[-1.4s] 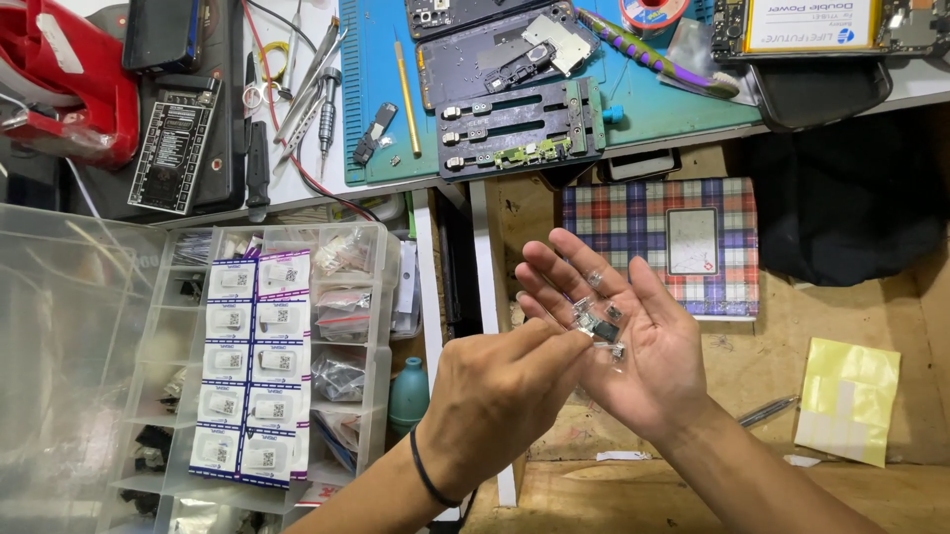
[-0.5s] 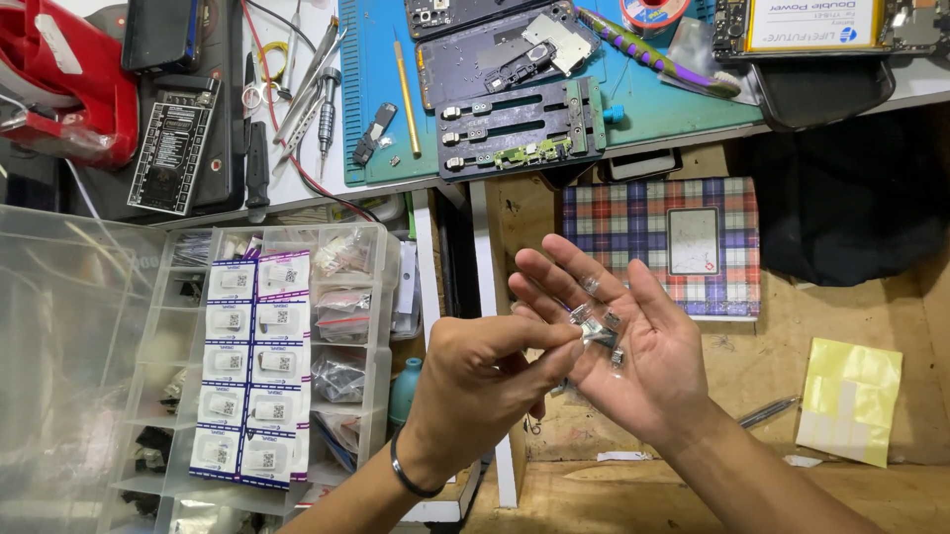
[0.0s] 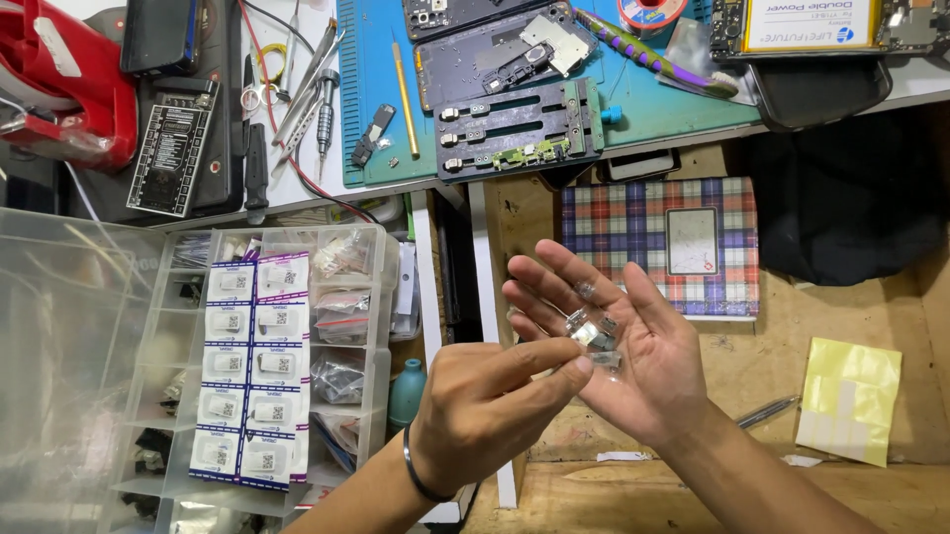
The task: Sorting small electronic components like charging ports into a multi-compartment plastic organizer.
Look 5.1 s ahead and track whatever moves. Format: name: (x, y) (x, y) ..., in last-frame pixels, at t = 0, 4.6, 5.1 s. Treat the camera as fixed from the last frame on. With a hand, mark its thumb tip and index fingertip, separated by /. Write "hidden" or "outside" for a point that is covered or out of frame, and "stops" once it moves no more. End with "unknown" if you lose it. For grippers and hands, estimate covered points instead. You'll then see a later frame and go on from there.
right hand: (629, 259)/(539, 251) (592, 250)/(567, 232) (593, 252)/(568, 233)

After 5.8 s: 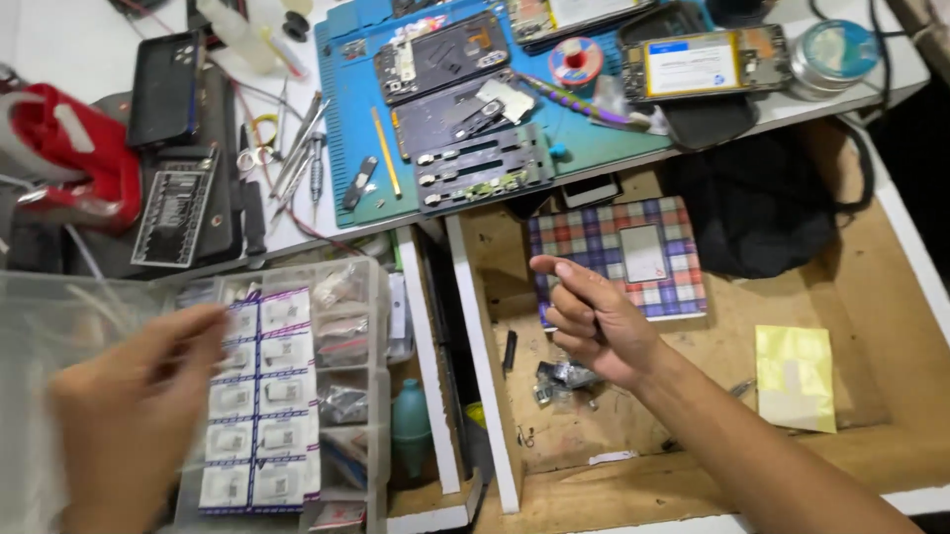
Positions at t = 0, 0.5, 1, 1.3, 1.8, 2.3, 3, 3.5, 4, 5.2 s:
left hand: (225, 338)/(226, 315) (530, 313)/(523, 283) (510, 314)/(518, 322) (512, 320)/(518, 335) (517, 328)/(522, 310) (530, 344)/(531, 315) (523, 322)/(524, 306) (515, 310)/(516, 340) (523, 318)/(524, 346) (496, 322)/(506, 306)
right hand: (560, 271)/(534, 268) (545, 307)/(540, 332) (541, 316)/(533, 343) (543, 309)/(543, 344) (547, 306)/(555, 341) (549, 307)/(545, 341) (550, 299)/(552, 338) (546, 302)/(555, 348) (547, 301)/(558, 348) (543, 314)/(540, 347)

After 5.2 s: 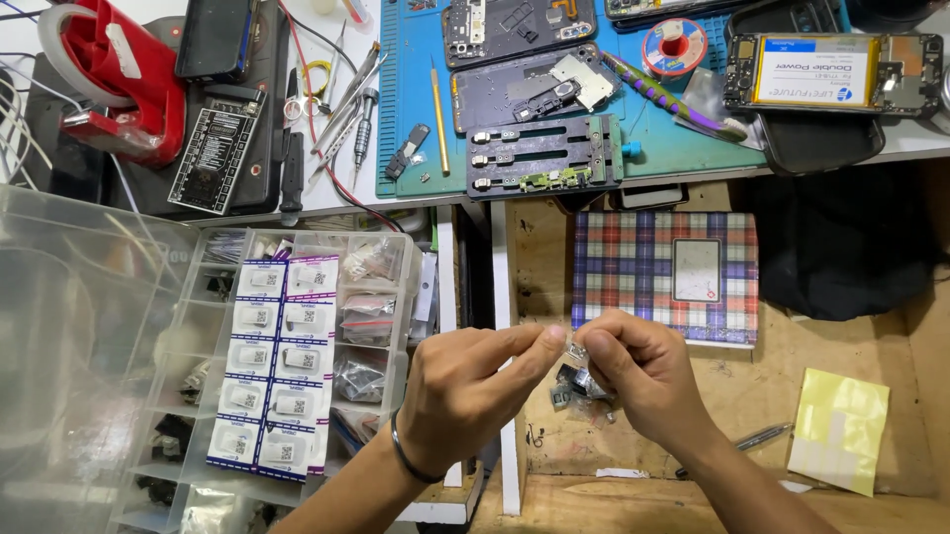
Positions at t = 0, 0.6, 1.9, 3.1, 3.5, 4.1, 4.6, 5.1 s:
left hand: (543, 342)/(561, 330) (572, 366)/(567, 342) (591, 358)/(582, 378) (206, 321)/(209, 346) (227, 345)/(251, 349) (217, 346)/(250, 353) (227, 350)/(201, 343) (228, 346)/(206, 357)
right hand: (593, 336)/(581, 368) (598, 345)/(587, 361) (612, 290)/(595, 301) (676, 242)/(662, 235) (656, 269)/(647, 254) (647, 274)/(628, 260) (676, 266)/(657, 251) (687, 251)/(672, 239)

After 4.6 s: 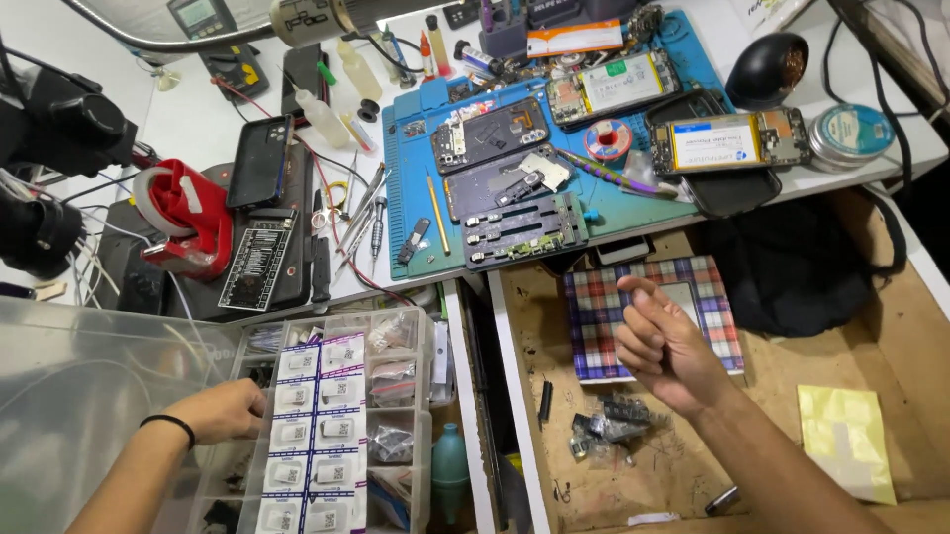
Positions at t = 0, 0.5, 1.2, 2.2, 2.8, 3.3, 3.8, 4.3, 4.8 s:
handful of small metal charging ports: hidden hidden hidden (621, 365) (601, 382) (601, 388) stops
left hand: (262, 433)/(241, 427) (264, 429)/(245, 439) (256, 431)/(253, 437) (268, 374)/(280, 368) (603, 347)/(618, 336) (594, 357)/(609, 332) (586, 357)/(570, 309) (573, 364)/(566, 360) (577, 360)/(573, 354)
right hand: (637, 295)/(620, 286) (646, 283)/(631, 275) (645, 287)/(631, 279) (593, 313)/(576, 322) (605, 334)/(556, 315) (599, 324)/(536, 326) stops

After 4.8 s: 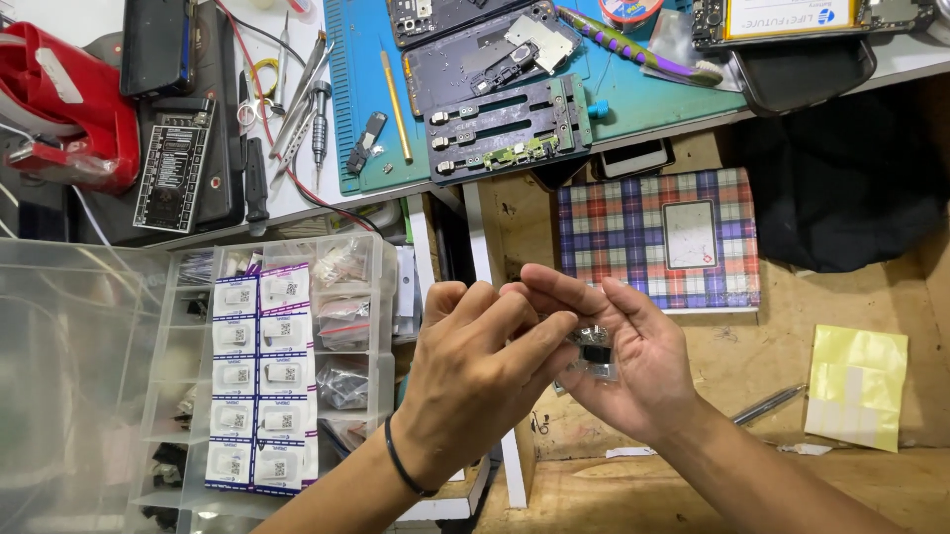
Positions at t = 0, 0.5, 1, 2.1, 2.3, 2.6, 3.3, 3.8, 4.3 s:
handful of small metal charging ports: (594, 350) (592, 349) (587, 347) (591, 339) stops
left hand: (573, 328)/(570, 320) (573, 325)/(566, 335) (548, 353)/(547, 348) (560, 357)/(567, 336) (559, 356)/(566, 334) (564, 354)/(570, 331) (551, 339)/(560, 332) (549, 342)/(567, 327) (549, 338)/(562, 321)
right hand: (605, 279)/(529, 276) (605, 276)/(533, 271) (602, 277)/(534, 273) (607, 272)/(545, 270) (606, 270)/(545, 267) (604, 268)/(546, 265) (604, 268)/(543, 262) (606, 266)/(544, 260) (598, 272)/(536, 266)

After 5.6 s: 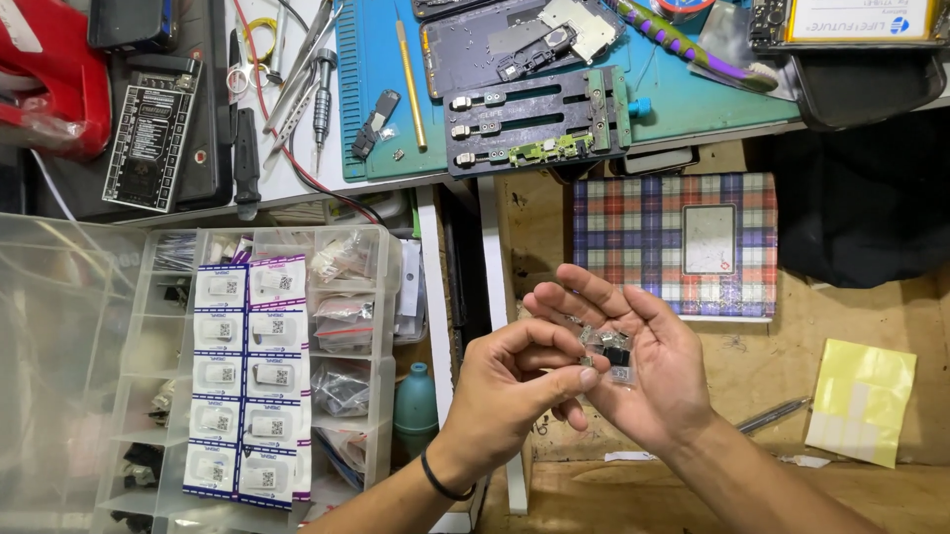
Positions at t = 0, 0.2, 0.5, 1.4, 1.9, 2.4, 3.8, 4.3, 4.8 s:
left hand: (594, 377)/(581, 360) (594, 376)/(582, 358) (594, 375)/(581, 357) (542, 327)/(547, 324) (542, 328)/(538, 352) (541, 330)/(536, 359) (576, 363)/(577, 349) (574, 369)/(577, 359) (586, 375)/(584, 380)

